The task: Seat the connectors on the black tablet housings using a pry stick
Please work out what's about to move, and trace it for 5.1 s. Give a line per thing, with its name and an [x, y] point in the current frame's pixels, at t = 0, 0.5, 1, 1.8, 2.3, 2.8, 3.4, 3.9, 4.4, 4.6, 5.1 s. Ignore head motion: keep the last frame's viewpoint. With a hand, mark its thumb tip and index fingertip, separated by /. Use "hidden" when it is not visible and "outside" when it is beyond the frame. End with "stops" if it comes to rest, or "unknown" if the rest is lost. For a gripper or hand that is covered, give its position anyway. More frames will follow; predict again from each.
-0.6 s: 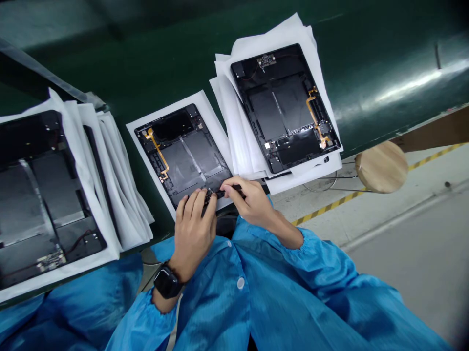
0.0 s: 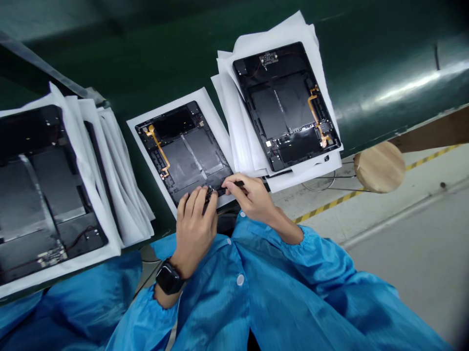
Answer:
black pry stick: [233, 185] [234, 183] [237, 178] [238, 179] [236, 180] [239, 179] stops
right hand: [228, 185]/[223, 188] [227, 181]/[223, 186] [229, 177]/[226, 182] [232, 177]/[227, 181] [230, 178]/[226, 182] [233, 177]/[228, 181] stops

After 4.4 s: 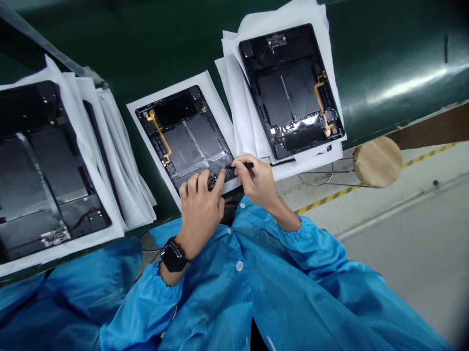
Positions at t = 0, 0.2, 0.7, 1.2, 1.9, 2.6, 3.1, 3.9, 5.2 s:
left hand: [215, 194]/[222, 172] [216, 193]/[223, 172] [217, 193]/[223, 171] [217, 191]/[224, 170] [217, 191]/[225, 169] [215, 198]/[222, 179] [215, 199]/[221, 179] [214, 197]/[221, 178] [211, 203]/[218, 183]

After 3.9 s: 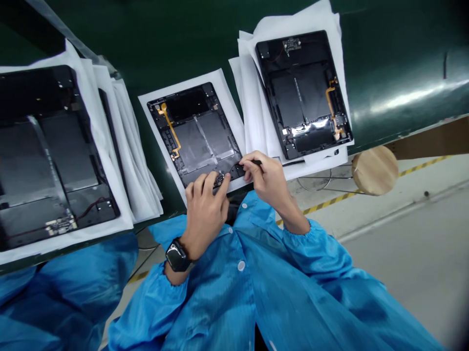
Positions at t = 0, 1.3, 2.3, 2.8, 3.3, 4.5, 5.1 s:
black pry stick: [252, 162] [248, 166] [235, 177] [226, 182] [222, 181] [213, 183] [204, 183]
left hand: [222, 195]/[229, 176] [219, 201]/[227, 181] [181, 207]/[177, 195] [187, 193]/[192, 186] [184, 193]/[189, 194] [190, 188]/[182, 185] [189, 189]/[181, 184]
right hand: [245, 161]/[241, 168] [240, 165]/[237, 170] [224, 179]/[223, 182] [215, 183]/[214, 186] [211, 181]/[210, 185] [203, 184]/[200, 190] [196, 182]/[195, 190]

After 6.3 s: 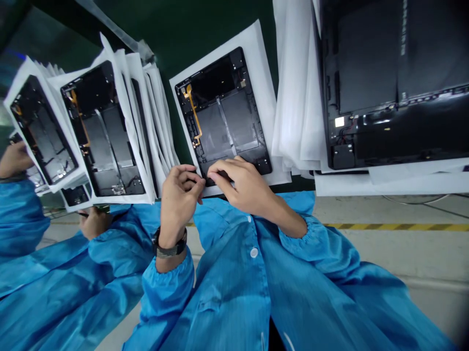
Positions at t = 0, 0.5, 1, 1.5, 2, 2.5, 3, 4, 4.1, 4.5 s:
black pry stick: [222, 175] [223, 173] [221, 173] [212, 176] [209, 177] [211, 174] [214, 171] [231, 165] stops
left hand: [207, 178]/[195, 169] [203, 181]/[192, 174] [203, 177]/[193, 175] [197, 178]/[191, 177] [196, 181]/[191, 179] [204, 196]/[208, 184] [204, 195]/[210, 179] [212, 194]/[215, 178] [214, 194]/[220, 177] [215, 194]/[220, 176]
right hand: [213, 173]/[211, 182] [212, 173]/[211, 181] [210, 172]/[210, 180] [203, 176]/[204, 183] [199, 176]/[201, 183] [202, 172]/[205, 179] [206, 169]/[208, 176] [221, 165]/[222, 171] stops

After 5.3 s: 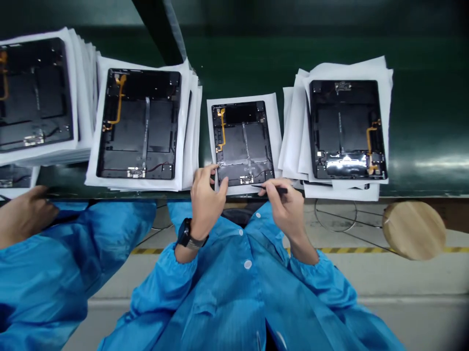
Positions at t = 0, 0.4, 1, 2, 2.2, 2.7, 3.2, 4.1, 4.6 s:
black pry stick: [273, 188] [253, 176] [254, 176] [267, 175] [285, 185] [277, 194] [281, 198] [245, 194] [285, 209]
black tablet housing on white sheet: [243, 142] [243, 142] [243, 142] [243, 142] [243, 142] [247, 145] [234, 138] [108, 135] [113, 138]
left hand: [222, 178]/[217, 166] [230, 178]/[219, 164] [232, 177]/[220, 163] [231, 179]/[218, 165] [224, 179]/[210, 168] [223, 173]/[223, 175] [199, 159]/[204, 157] [23, 157]/[29, 160] unknown
right hand: [268, 183]/[262, 187] [247, 173]/[244, 179] [248, 173]/[245, 180] [263, 171]/[258, 175] [277, 181]/[269, 184] [273, 191]/[266, 195] [279, 193]/[273, 192] [236, 188]/[236, 190] [274, 204]/[265, 207]

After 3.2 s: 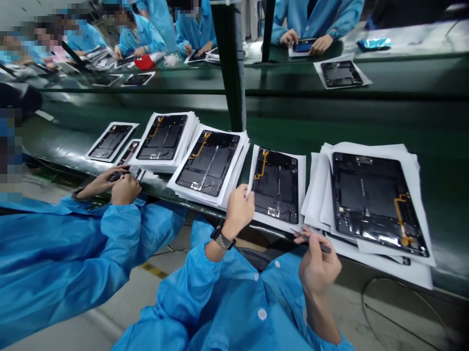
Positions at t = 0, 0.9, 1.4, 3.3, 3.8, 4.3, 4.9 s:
black pry stick: [315, 243] [284, 229] [319, 254] [464, 301] [446, 283] outside [352, 199]
black tablet housing on white sheet: [276, 185] [197, 164] stops
black tablet housing on white sheet: [374, 200] [374, 200] [374, 200] [380, 205] [381, 202] [376, 209] [274, 197]
left hand: [251, 192]/[255, 192] [164, 166]/[164, 168] unknown
right hand: [313, 237]/[308, 236] [277, 221]/[275, 224] [310, 244]/[300, 248] [441, 270]/[415, 275] [410, 251]/[419, 280] [455, 262]/[452, 291] [295, 162]/[301, 163]

